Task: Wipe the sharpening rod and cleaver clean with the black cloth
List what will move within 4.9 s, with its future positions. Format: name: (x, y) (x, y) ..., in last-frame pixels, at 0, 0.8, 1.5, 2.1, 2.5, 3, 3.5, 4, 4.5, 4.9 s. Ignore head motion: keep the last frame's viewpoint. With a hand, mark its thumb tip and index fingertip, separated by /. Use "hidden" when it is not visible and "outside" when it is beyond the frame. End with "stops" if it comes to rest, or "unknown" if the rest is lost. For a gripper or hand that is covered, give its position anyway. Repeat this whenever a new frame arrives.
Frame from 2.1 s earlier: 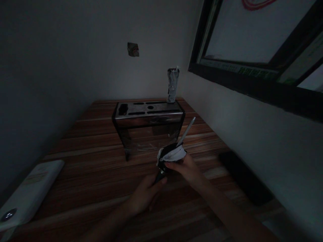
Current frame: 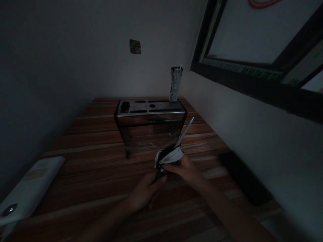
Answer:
sharpening rod with black handle: (173, 151) (174, 153) (184, 160) (176, 156) (173, 151) (174, 151) (179, 157) (185, 158) (176, 156) (173, 151)
black and white cloth: (169, 156) (178, 147) (210, 132) (186, 142) (169, 156) (172, 153) (192, 138) (210, 130) (184, 142) (170, 155)
left hand: (168, 177)/(162, 189) (169, 178)/(162, 187) (173, 185)/(168, 192) (170, 179)/(163, 190) (168, 176)/(163, 185) (168, 176)/(162, 187) (170, 181)/(166, 188) (170, 186)/(167, 192) (169, 179)/(163, 191) (168, 177)/(162, 188)
right hand: (163, 167)/(164, 157) (173, 151)/(174, 144) (210, 130)/(210, 127) (183, 143)/(184, 140) (164, 168)/(164, 156) (167, 162)/(167, 153) (190, 139)/(192, 134) (210, 129)/(211, 127) (182, 144)/(183, 139) (163, 168)/(164, 158)

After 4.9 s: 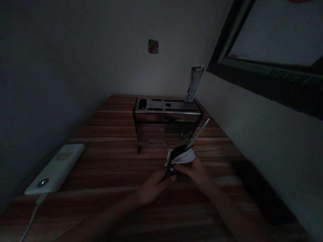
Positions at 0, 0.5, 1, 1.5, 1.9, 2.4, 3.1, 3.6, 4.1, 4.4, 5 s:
sharpening rod with black handle: (184, 152) (185, 152) (188, 158) (194, 163) (192, 162) (186, 152) (186, 152) (191, 159) (198, 162) (196, 162) (184, 152)
black and white cloth: (181, 155) (183, 154) (200, 143) (227, 137) (220, 137) (184, 153) (183, 155) (205, 142) (229, 137) (226, 136) (180, 156)
left hand: (177, 176)/(170, 187) (177, 177)/(171, 185) (178, 181)/(172, 189) (176, 188)/(171, 193) (175, 187)/(171, 192) (178, 178)/(170, 189) (178, 178)/(170, 187) (178, 183)/(173, 190) (179, 188)/(175, 192) (178, 187)/(174, 191) (178, 177)/(170, 188)
right hand: (173, 167)/(174, 157) (176, 164)/(176, 155) (197, 145)/(200, 140) (226, 135)/(228, 134) (218, 137)/(219, 134) (178, 162)/(179, 154) (177, 163)/(178, 155) (205, 141)/(207, 138) (231, 135)/(232, 132) (226, 135)/(226, 133) (175, 167)/(175, 157)

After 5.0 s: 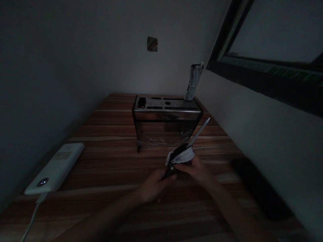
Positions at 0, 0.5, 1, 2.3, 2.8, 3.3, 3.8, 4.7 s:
sharpening rod with black handle: (184, 151) (185, 151) (186, 152) (197, 161) (187, 151) stops
black and white cloth: (180, 155) (180, 155) (188, 149) (238, 132) (213, 136) (195, 148) (187, 157) (183, 158)
left hand: (178, 176)/(170, 186) (177, 176)/(171, 185) (178, 175)/(169, 187) (180, 185)/(175, 190) (174, 175)/(173, 182) (175, 176)/(174, 174) (174, 174)/(174, 171) (176, 176)/(176, 170)
right hand: (175, 165)/(175, 156) (175, 165)/(175, 156) (183, 155)/(183, 147) (239, 130)/(238, 130) (213, 137)/(213, 132) (195, 158)/(193, 145) (183, 168)/(182, 155) (176, 165)/(175, 158)

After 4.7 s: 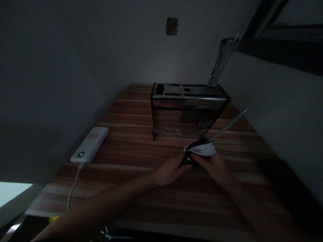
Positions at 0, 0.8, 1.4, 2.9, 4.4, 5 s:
sharpening rod with black handle: (205, 144) (209, 145) (207, 148) (208, 149) (206, 148) (211, 151)
black and white cloth: (200, 149) (203, 150) (216, 142) (234, 133) (211, 143) (248, 131)
left hand: (191, 167)/(191, 161) (193, 167)/(193, 167) (191, 167)/(188, 171) (191, 167)/(189, 170) (191, 166)/(190, 167) (191, 169)/(190, 171)
right hand: (192, 155)/(191, 149) (193, 155)/(193, 151) (210, 142)/(210, 137) (231, 131)/(231, 129) (202, 147)/(204, 141) (246, 128)/(248, 126)

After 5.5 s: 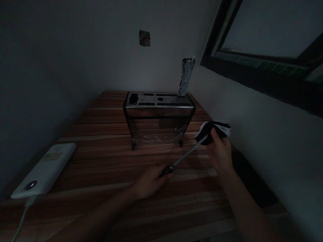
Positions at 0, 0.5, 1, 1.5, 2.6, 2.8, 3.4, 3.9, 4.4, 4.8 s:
sharpening rod with black handle: (188, 153) (182, 150) (182, 150) (183, 150) (188, 154) (185, 153) (182, 150) (183, 150) (183, 151) (188, 154)
black and white cloth: (212, 132) (178, 151) (179, 151) (185, 146) (216, 131) (205, 135) (177, 151) (179, 151) (189, 143) (212, 132)
left hand: (172, 174)/(170, 178) (170, 171)/(172, 170) (171, 172)/(173, 169) (171, 171)/(171, 172) (172, 174)/(171, 177) (171, 173)/(170, 176) (170, 171)/(172, 169) (171, 171)/(173, 167) (171, 171)/(171, 172) (172, 174)/(171, 176)
right hand: (211, 129)/(212, 128) (171, 159)/(172, 152) (171, 160)/(171, 153) (178, 152)/(179, 146) (215, 128)/(216, 125) (203, 132)/(204, 131) (170, 160)/(171, 153) (172, 157)/(173, 152) (185, 144)/(185, 140) (213, 128)/(213, 127)

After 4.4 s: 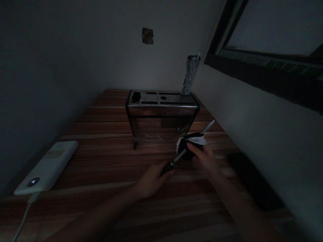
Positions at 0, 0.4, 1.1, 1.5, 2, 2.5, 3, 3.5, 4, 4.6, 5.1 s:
sharpening rod with black handle: (185, 151) (190, 154) (185, 153) (184, 150) (185, 150) (186, 152) (192, 155) (188, 153) (184, 151) stops
black and white cloth: (191, 144) (216, 133) (197, 141) (180, 152) (182, 151) (195, 141) (221, 132) (207, 135) (180, 152) stops
right hand: (188, 145)/(188, 140) (217, 129)/(216, 127) (196, 138)/(196, 136) (172, 161)/(173, 153) (175, 157)/(175, 152) (191, 142)/(192, 138) (220, 128)/(222, 127) (206, 133)/(206, 130) (172, 161)/(173, 154) (178, 155)/(176, 152) (174, 159)/(175, 153)

